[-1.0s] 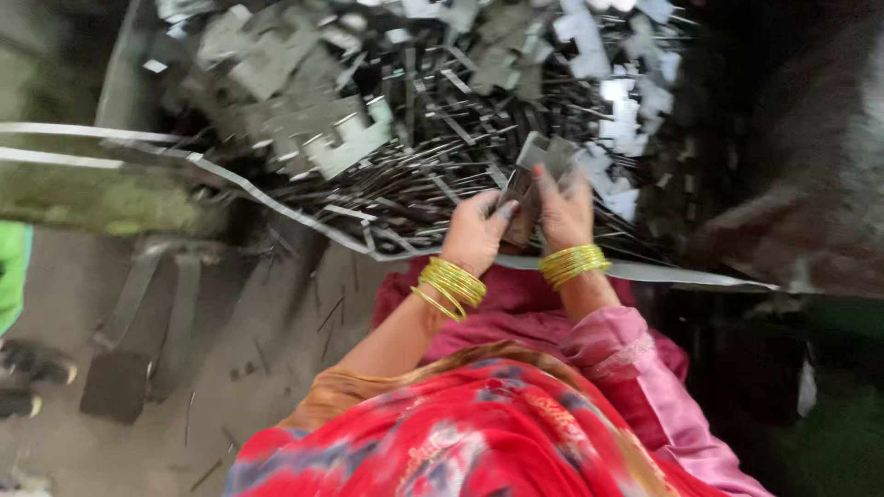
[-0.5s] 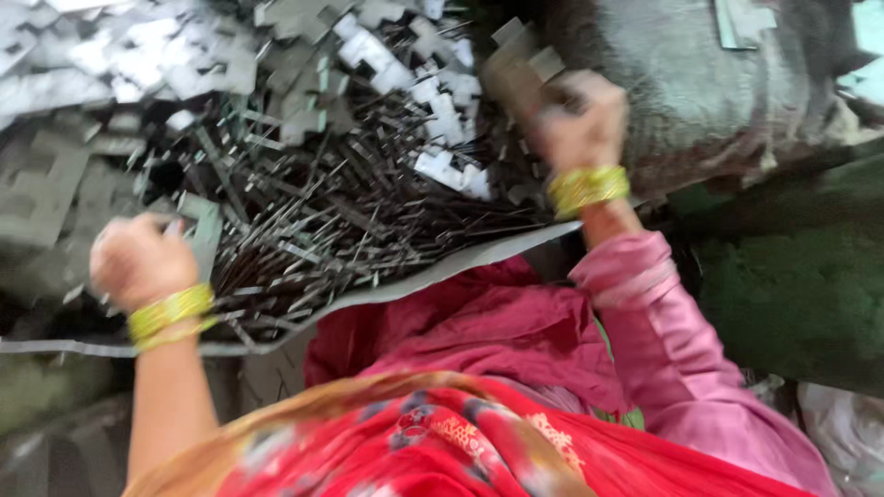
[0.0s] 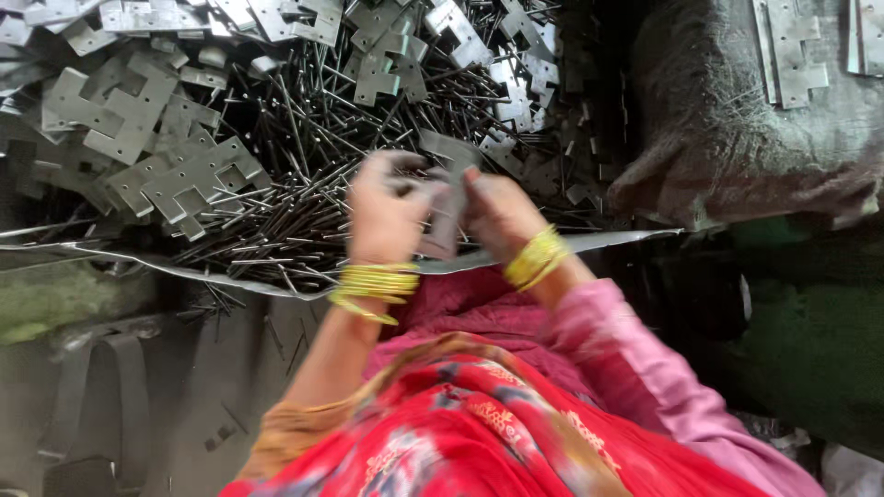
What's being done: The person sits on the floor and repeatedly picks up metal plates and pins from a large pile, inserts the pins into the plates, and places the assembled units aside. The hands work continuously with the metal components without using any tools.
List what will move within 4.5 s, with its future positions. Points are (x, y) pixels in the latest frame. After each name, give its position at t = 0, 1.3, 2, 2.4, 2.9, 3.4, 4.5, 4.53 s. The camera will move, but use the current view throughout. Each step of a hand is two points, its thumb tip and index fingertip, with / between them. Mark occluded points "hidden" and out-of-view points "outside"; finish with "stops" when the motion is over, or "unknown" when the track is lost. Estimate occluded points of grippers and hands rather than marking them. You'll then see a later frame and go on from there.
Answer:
notched steel hinge plate: (445, 193) (520, 187) (457, 197) (406, 256) (726, 73) (764, 56) stops
notched steel hinge plate: hidden (367, 94) (460, 178) (405, 254) (728, 66) (787, 44) stops
notched steel hinge plate: (214, 173) (214, 173) (214, 173) (214, 173) (212, 177) (457, 193) (664, 110) (651, 118)
left hand: (427, 186)/(404, 159) (373, 123)/(373, 115) (443, 211)/(427, 200) (381, 238)/(389, 221) (188, 208)/(163, 201) (424, 184)/(425, 168) (515, 97)/(513, 80) (514, 102)/(514, 83)
right hand: (492, 168)/(473, 178) (507, 162)/(500, 160) (454, 176)/(441, 169) (434, 231)/(426, 207) (699, 89)/(735, 75) (518, 169)/(514, 134) (649, 118)/(631, 120) (627, 123)/(610, 123)

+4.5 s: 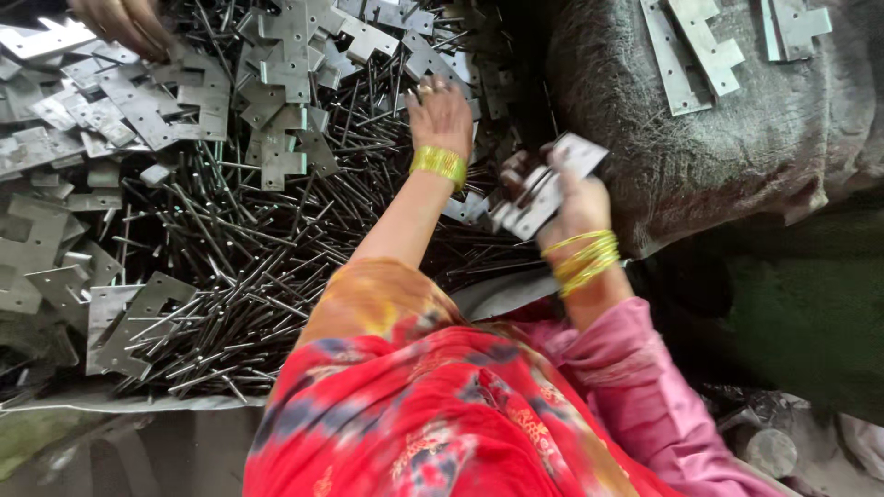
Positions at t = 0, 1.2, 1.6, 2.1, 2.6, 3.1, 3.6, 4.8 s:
notched steel hinge plate: (552, 186) (311, 338) (642, 139) (730, 83) (839, 13) (839, 13) (839, 13) hidden
notched steel hinge plate: (142, 324) hidden (142, 260) (332, 180) (500, 138) (531, 144) (577, 154) (453, 247)
left hand: (457, 120)/(453, 100) (291, 280)/(289, 265) (152, 265)/(132, 260) (302, 180)/(277, 151) (429, 252)/(415, 236) (386, 204)/(380, 191) (411, 166)/(411, 172) (331, 244)/(328, 237)
right hand: (564, 145)/(548, 145) (391, 293)/(378, 277) (641, 161)/(648, 143) unknown

